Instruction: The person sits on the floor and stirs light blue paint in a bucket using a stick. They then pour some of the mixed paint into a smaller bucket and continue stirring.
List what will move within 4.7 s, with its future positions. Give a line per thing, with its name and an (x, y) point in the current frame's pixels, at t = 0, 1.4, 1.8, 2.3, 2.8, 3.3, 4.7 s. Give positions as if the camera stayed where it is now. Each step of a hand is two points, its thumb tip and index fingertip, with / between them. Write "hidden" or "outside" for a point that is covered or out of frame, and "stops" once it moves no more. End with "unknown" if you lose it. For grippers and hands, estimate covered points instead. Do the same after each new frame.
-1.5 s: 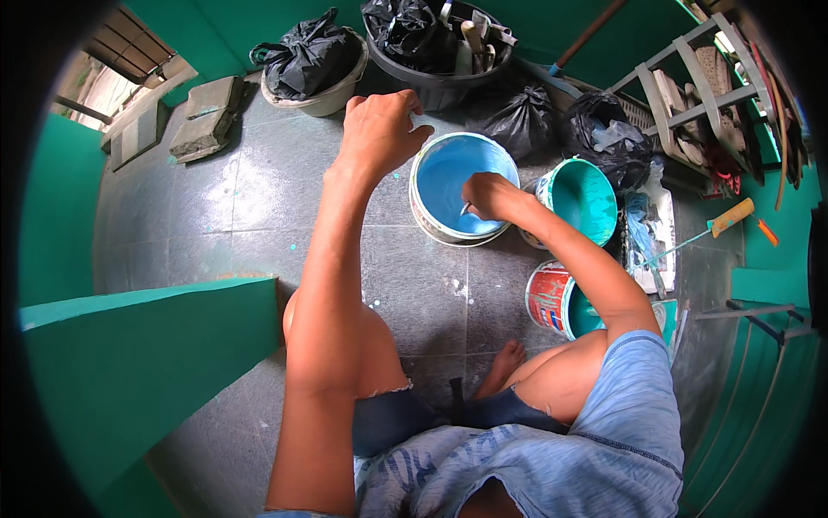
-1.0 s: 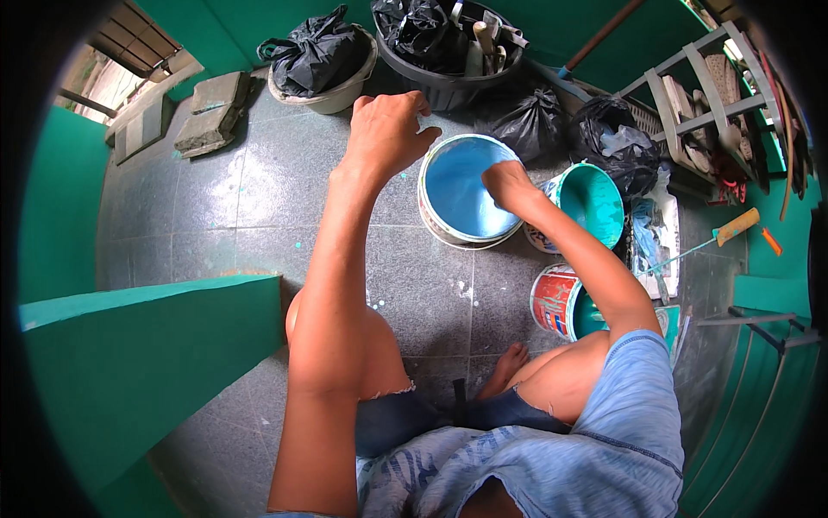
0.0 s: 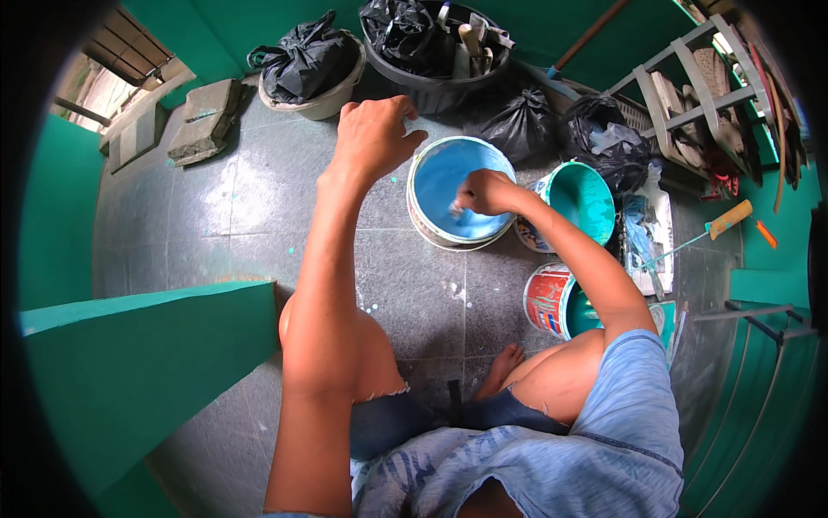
paint stirring stick: (458, 205) (483, 178) (462, 224) (438, 198) (452, 209) stops
right hand: (465, 199)/(469, 201) (490, 182)/(490, 180) (472, 226)/(474, 223) (446, 200)/(448, 199) (460, 211)/(463, 210) stops

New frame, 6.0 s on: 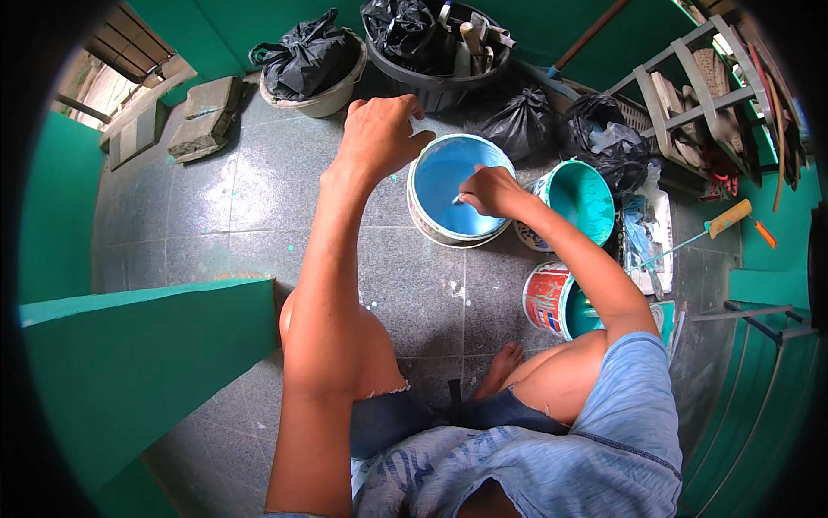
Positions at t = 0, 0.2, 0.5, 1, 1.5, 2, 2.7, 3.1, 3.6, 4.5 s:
paint stirring stick: (459, 198) (466, 170) (457, 213) hidden hidden hidden (444, 197) (451, 199) (451, 182) (456, 174)
right hand: (468, 198)/(471, 198) (476, 182)/(480, 181) (462, 210)/(465, 206) (480, 209)/(487, 209) (475, 190)/(478, 191) (473, 192)/(475, 189) (457, 196)/(460, 197) (463, 195)/(464, 195) (459, 182)/(461, 187) (467, 181)/(468, 178)

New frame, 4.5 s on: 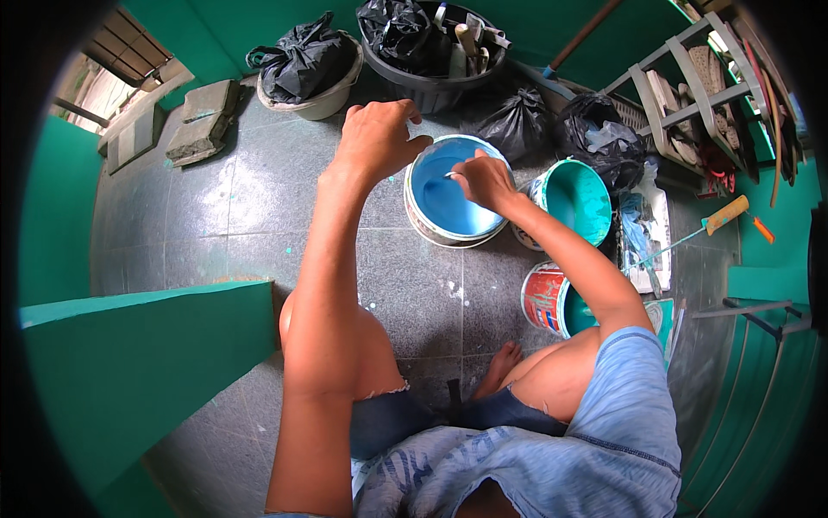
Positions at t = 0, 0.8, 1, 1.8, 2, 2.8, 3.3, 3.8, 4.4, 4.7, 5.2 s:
paint stirring stick: (452, 175) (444, 198) (466, 176) (468, 178) (450, 203) (461, 209) (462, 218) (457, 200) (450, 178) (446, 166) (452, 172)
left hand: (423, 139)/(412, 120) (421, 141)/(410, 120) (424, 141)/(413, 120) (425, 142)/(415, 121) (422, 143)/(410, 122) (419, 141)/(409, 119) (418, 141)/(408, 122) (416, 142)/(406, 124) (411, 144)/(401, 124) (421, 145)/(410, 124) (444, 169)/(437, 149)
right hand: (463, 182)/(463, 179) (451, 197)/(452, 198) (471, 185)/(473, 183) (474, 181)/(478, 180) (459, 195)/(464, 199) (465, 204)/(469, 206) (468, 214)/(473, 212) (479, 194)/(477, 192) (477, 198)/(479, 197) (453, 168)/(454, 168) (456, 176)/(456, 174)

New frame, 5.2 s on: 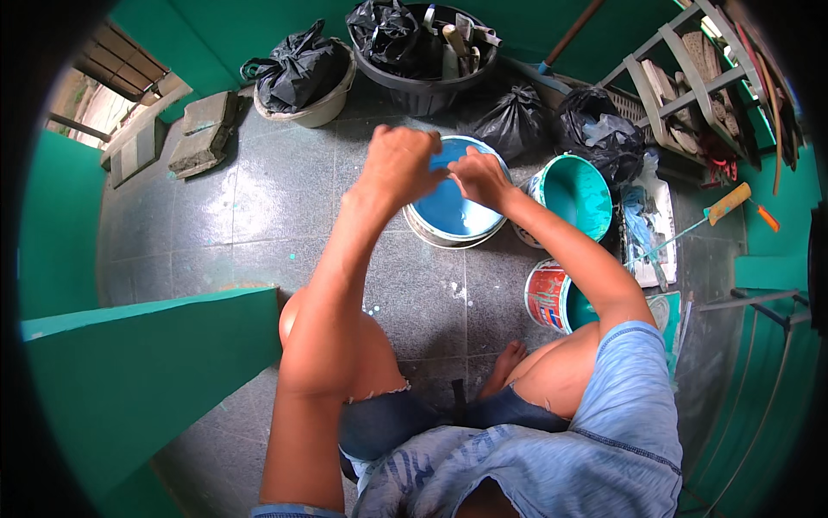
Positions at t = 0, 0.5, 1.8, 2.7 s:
paint stirring stick: (452, 174) (454, 173) (432, 201) (442, 210)
left hand: (441, 172)/(433, 152) (507, 445)/(514, 430) (455, 453)/(478, 446) outside
right hand: (455, 177)/(456, 176) (460, 180)/(463, 177) (442, 199)/(443, 197) (451, 210)/(454, 205)

